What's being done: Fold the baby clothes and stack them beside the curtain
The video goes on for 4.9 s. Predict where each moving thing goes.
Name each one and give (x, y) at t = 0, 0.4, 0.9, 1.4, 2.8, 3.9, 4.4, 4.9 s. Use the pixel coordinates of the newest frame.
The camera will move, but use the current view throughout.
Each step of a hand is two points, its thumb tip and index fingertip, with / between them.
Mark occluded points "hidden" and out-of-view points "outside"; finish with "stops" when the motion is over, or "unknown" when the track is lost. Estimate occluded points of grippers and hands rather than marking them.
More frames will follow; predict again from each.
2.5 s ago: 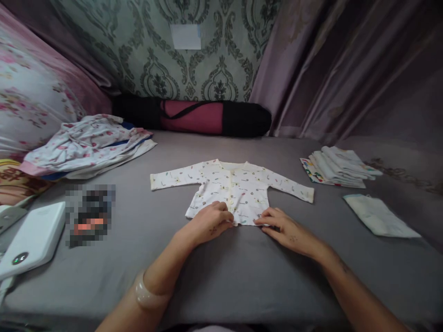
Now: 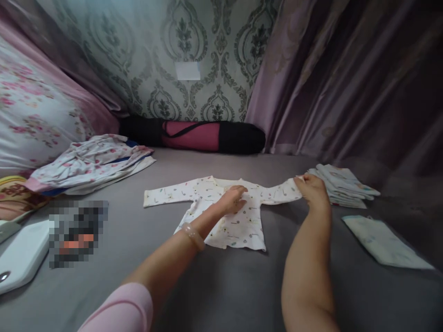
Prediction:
left hand: (245, 201)/(249, 193) (254, 198)/(257, 188) (257, 201)/(257, 187) (257, 197)/(255, 195) (214, 187)/(220, 182) (214, 189)/(218, 186) (223, 194)/(228, 184) (224, 194)/(220, 184)
right hand: (295, 179)/(293, 177) (300, 179)/(298, 178) (289, 167)/(287, 167) (250, 168)/(248, 169) (227, 194)/(227, 184) (244, 190)/(255, 185) (228, 193)/(229, 182) (233, 192)/(241, 184)

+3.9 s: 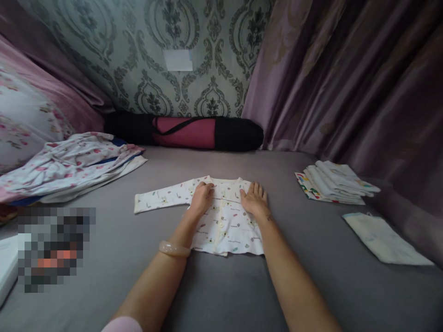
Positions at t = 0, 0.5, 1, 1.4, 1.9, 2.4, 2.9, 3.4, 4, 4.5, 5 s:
left hand: (211, 190)/(215, 186) (221, 195)/(226, 185) (222, 195)/(217, 184) (223, 195)/(214, 184) (165, 187)/(161, 186) (147, 204)/(144, 199) (149, 188)/(145, 188) (157, 169)/(157, 169) (209, 170)/(209, 172) (197, 183)/(202, 177) (205, 192)/(206, 181)
right hand: (243, 190)/(254, 183) (227, 195)/(226, 182) (231, 193)/(239, 183) (235, 191)/(247, 183) (237, 189)/(245, 182) (228, 192)/(232, 183) (199, 197)/(201, 186) (190, 193)/(194, 182) (231, 179)/(220, 187) (231, 190)/(228, 184) (241, 187)/(241, 181)

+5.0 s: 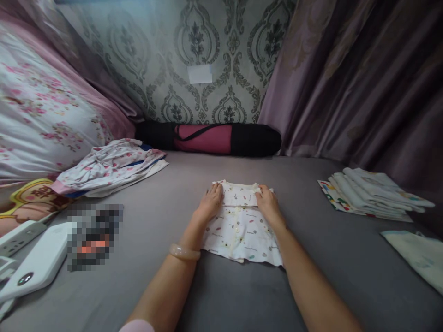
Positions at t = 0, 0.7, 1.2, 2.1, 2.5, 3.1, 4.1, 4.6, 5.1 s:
left hand: (221, 195)/(222, 186) (228, 199)/(228, 188) (231, 198)/(221, 188) (226, 195)/(217, 186) (216, 198)/(212, 186) (203, 193)/(209, 186) (210, 218)/(205, 206) (201, 247)/(209, 230) (192, 240)/(204, 233)
right hand: (258, 193)/(257, 187) (230, 204)/(229, 191) (240, 201)/(245, 191) (253, 197)/(260, 189) (234, 199)/(235, 188) (209, 196)/(213, 185) (280, 251)/(280, 236) (286, 262)/(278, 246) (290, 256)/(278, 245)

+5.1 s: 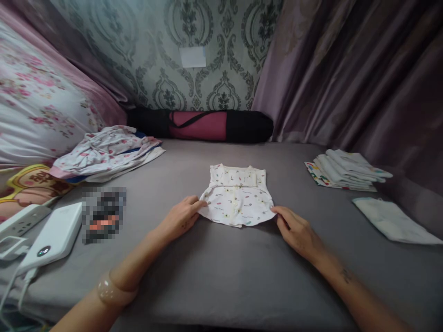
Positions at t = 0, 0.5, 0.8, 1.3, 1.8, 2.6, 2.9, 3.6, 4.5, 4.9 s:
white patterned baby shirt: (237, 196) (238, 194) (239, 186) (241, 176) stops
left hand: (197, 213)/(207, 207) (202, 205)/(212, 204) (207, 188)/(212, 186) (212, 168)/(217, 165) (216, 163)/(213, 165) (210, 169)/(209, 168) (211, 170)/(206, 169) (216, 180)/(214, 183) (232, 174)/(235, 175) (234, 174)/(229, 168)
right hand: (281, 218)/(271, 210) (281, 214)/(271, 212) (281, 196)/(272, 192) (274, 172)/(269, 169) (265, 169)/(264, 169) (266, 169)/(267, 173) (266, 170)/(268, 173) (263, 185)/(265, 191) (235, 175)/(230, 172) (237, 175)/(236, 169)

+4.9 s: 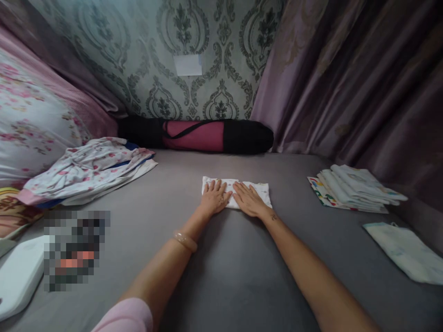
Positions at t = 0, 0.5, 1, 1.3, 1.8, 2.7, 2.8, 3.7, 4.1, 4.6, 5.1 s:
white patterned baby shirt: (236, 194) (235, 194) (236, 195) (235, 195) (236, 194) (237, 196) (238, 195) (237, 196) (237, 195) (236, 195) (238, 202)
left hand: (230, 193)/(226, 184) (228, 196)/(214, 182) (215, 198)/(208, 187) (208, 199)/(206, 188) (208, 200)/(208, 191) (203, 199)/(207, 193) (201, 199)/(207, 193) (193, 193)/(199, 188) (208, 200)/(212, 195) (208, 205)/(214, 198) (200, 210)/(212, 205)
right hand: (234, 195)/(234, 185) (248, 192)/(251, 184) (266, 193)/(268, 186) (257, 190)/(260, 179) (249, 195)/(254, 186) (214, 192)/(217, 182) (214, 194)/(216, 184) (203, 188)/(203, 181) (267, 189)/(267, 185) (263, 196)/(264, 204) unknown

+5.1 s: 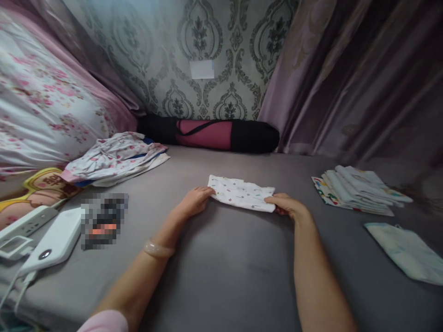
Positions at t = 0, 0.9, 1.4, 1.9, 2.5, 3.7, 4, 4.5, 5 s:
white patterned baby shirt: (242, 194) (242, 200) (238, 197) (227, 196) (221, 194) stops
left hand: (207, 198)/(218, 195) (237, 197)/(239, 192) (241, 199)/(239, 188) (225, 190)/(228, 186) (207, 186)/(210, 189) (208, 190)/(211, 187) (201, 186)/(205, 184) (196, 188)/(202, 183) (195, 190)/(200, 184)

